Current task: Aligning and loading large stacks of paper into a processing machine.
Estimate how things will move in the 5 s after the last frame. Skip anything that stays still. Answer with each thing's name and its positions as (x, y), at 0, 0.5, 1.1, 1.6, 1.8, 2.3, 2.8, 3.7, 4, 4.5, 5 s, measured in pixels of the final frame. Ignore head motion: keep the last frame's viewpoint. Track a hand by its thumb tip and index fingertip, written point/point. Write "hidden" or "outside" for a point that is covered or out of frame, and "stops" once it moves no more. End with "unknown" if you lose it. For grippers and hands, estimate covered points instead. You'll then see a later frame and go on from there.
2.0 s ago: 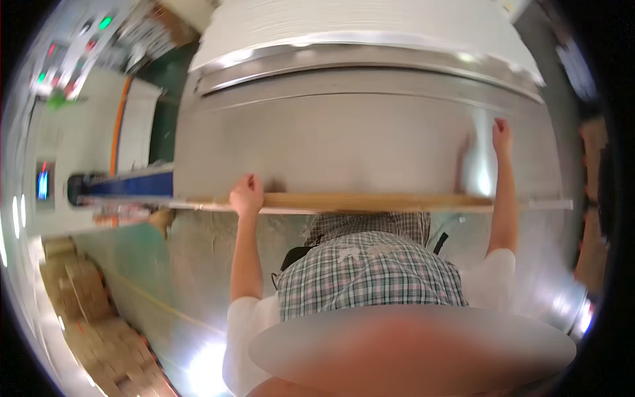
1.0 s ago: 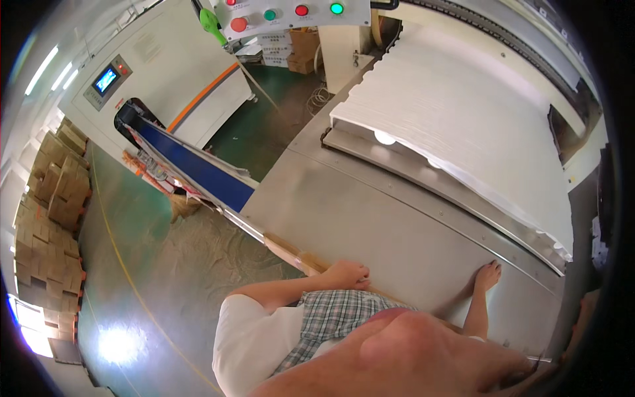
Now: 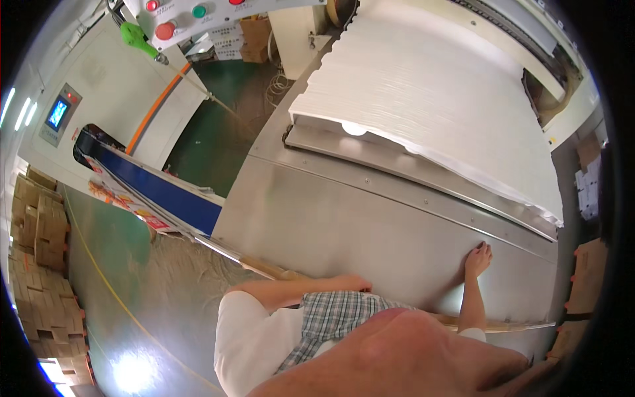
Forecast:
left hand: (364, 296)/(367, 295) (369, 298)/(368, 296) (366, 34)/outside outside outside outside outside outside stops

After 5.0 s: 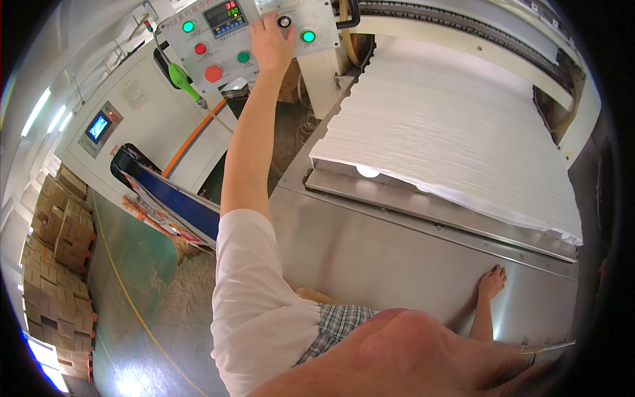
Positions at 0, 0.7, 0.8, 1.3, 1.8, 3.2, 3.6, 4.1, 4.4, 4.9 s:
long white tissue paper stack: hidden hidden hidden (422, 184) (422, 180) (469, 209) (446, 204) (458, 198) (434, 266) (425, 295)
left hand: (291, 25)/(280, 15) (312, 141)/(314, 141) (312, 140)/(317, 140) (312, 149)/(317, 152) (380, 182)/(376, 162) (312, 179)/(320, 156) (313, 183)/(317, 160) (294, 163)/(296, 139) (269, 217)/(273, 198) (245, 243)/(257, 222)
right hand: (493, 273)/(500, 265) (498, 277)/(503, 270) (498, 278)/(503, 271) (498, 279)/(503, 271) (498, 265)/(502, 256) (555, 240)/(556, 223) (563, 242)/(566, 229) (582, 253)/(588, 238) (558, 297)/(564, 283) (548, 325)/(549, 307)

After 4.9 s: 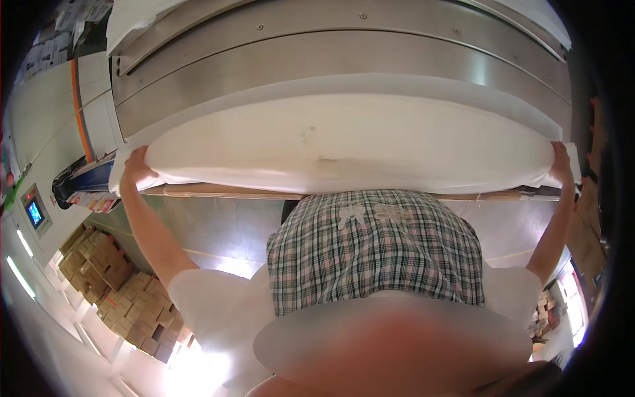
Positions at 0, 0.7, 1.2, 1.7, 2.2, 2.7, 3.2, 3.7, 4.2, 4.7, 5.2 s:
long white tissue paper stack: (352, 141) (334, 92) (324, 68) (360, 65) (363, 69) (358, 66) (421, 62) (425, 82) (502, 85) (420, 57) (493, 78)
left hand: (154, 174)/(149, 145) (199, 118)/(194, 104) (251, 104)/(240, 86) (242, 99)/(229, 82) (222, 103)/(210, 90) (181, 97)/(169, 88) (213, 52)/(206, 56) (163, 113)/(162, 120) (280, 64)/(261, 66) (273, 64)/(254, 70) (275, 64)/(258, 71)
right hand: (550, 166)/(551, 141) (535, 83)/(528, 68) (311, 70)/(307, 53) (329, 82)/(329, 77) (293, 80)/(291, 71) (275, 90)/(268, 88) (288, 89)/(281, 80) (525, 94)/(529, 84) (584, 118)/(585, 115) unknown

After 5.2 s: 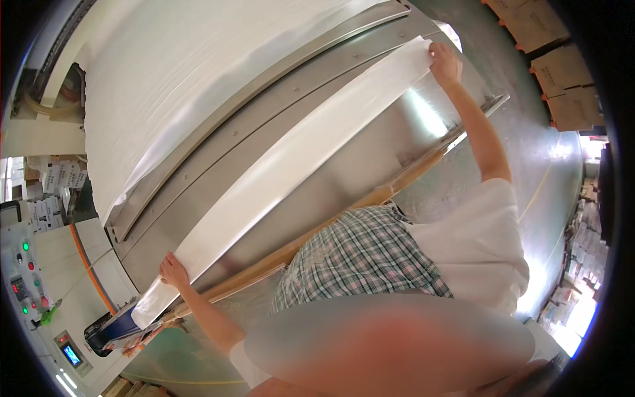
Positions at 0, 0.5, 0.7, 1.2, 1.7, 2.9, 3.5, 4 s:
long white tissue paper stack: (283, 165) (279, 168) (282, 169) (259, 197) (221, 251) (129, 319) stops
left hand: (170, 254)/(169, 257) (169, 254)/(169, 257) (169, 254)/(169, 257) (170, 262)/(163, 260) (198, 272)/(187, 271) (118, 240)/(119, 237) (100, 211)/(101, 206) (102, 210)/(105, 208)
right hand: (432, 60)/(429, 55) (453, 44)/(453, 43) (412, 52)/(413, 44) (401, 57)/(397, 56) (328, 173)/(319, 165) (211, 192)/(215, 188) (214, 197)/(216, 195) (213, 198)/(214, 197)

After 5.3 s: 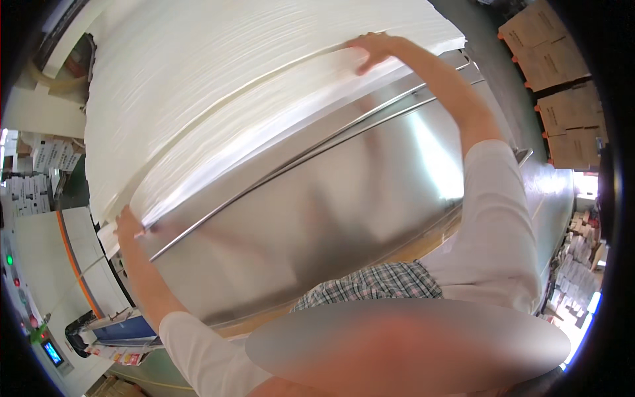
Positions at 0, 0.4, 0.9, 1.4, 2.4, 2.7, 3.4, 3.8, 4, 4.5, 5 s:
long white tissue paper stack: (263, 119) (272, 121) (270, 112) (318, 233) (319, 236) (285, 237) (283, 201) (296, 202) (301, 198) (344, 198) (372, 176)
left hand: (143, 236)/(124, 206) (135, 246)/(119, 220) (103, 239)/(86, 228) (153, 310)/(138, 299) (160, 289)/(161, 278) (190, 299)/(186, 291) (233, 256)/(218, 247) (139, 266)/(134, 266) (195, 216)/(191, 218) (173, 277)/(175, 279) (209, 246)/(202, 248)
right hand: (364, 72)/(349, 46) (432, 52)/(418, 33) (463, 36)/(457, 16) (493, 126)/(489, 108) (491, 113)/(482, 110) (448, 100)/(441, 91) (267, 241)/(261, 240) (274, 232)/(271, 232) (268, 238)/(265, 237) (411, 158)/(407, 147) (485, 104)/(483, 100)

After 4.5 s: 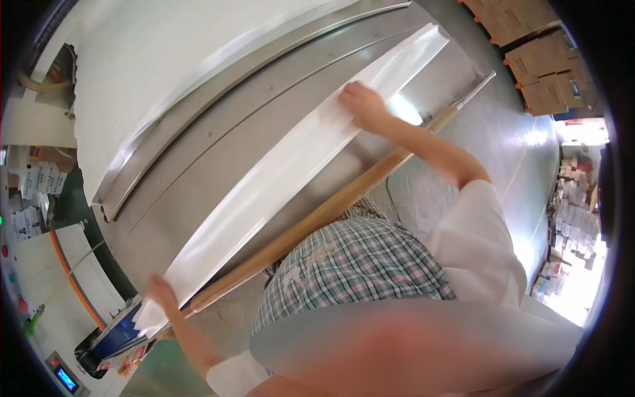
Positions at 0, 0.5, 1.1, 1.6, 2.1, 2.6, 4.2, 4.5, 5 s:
long white tissue paper stack: (293, 164) (302, 138) (297, 140) (268, 191) (195, 271) (88, 350) stops
long white tissue paper stack: hidden hidden hidden hidden hidden hidden (150, 118) (151, 119) (181, 94)
left hand: (155, 273)/(157, 276) (178, 234)/(174, 238) (179, 237)/(177, 244) (185, 279)/(173, 276) (188, 278)/(181, 274) (227, 278)/(215, 271) (93, 183)/(97, 186) (134, 163)/(118, 145) (134, 186)/(113, 164)
right hand: (351, 111)/(344, 101) (429, 50)/(426, 47) (401, 33)/(402, 34) (365, 99)/(354, 97) (271, 206)/(262, 199) (222, 202)/(222, 198) (234, 165)/(233, 164) (215, 156)/(218, 153) (136, 129)/(143, 117)

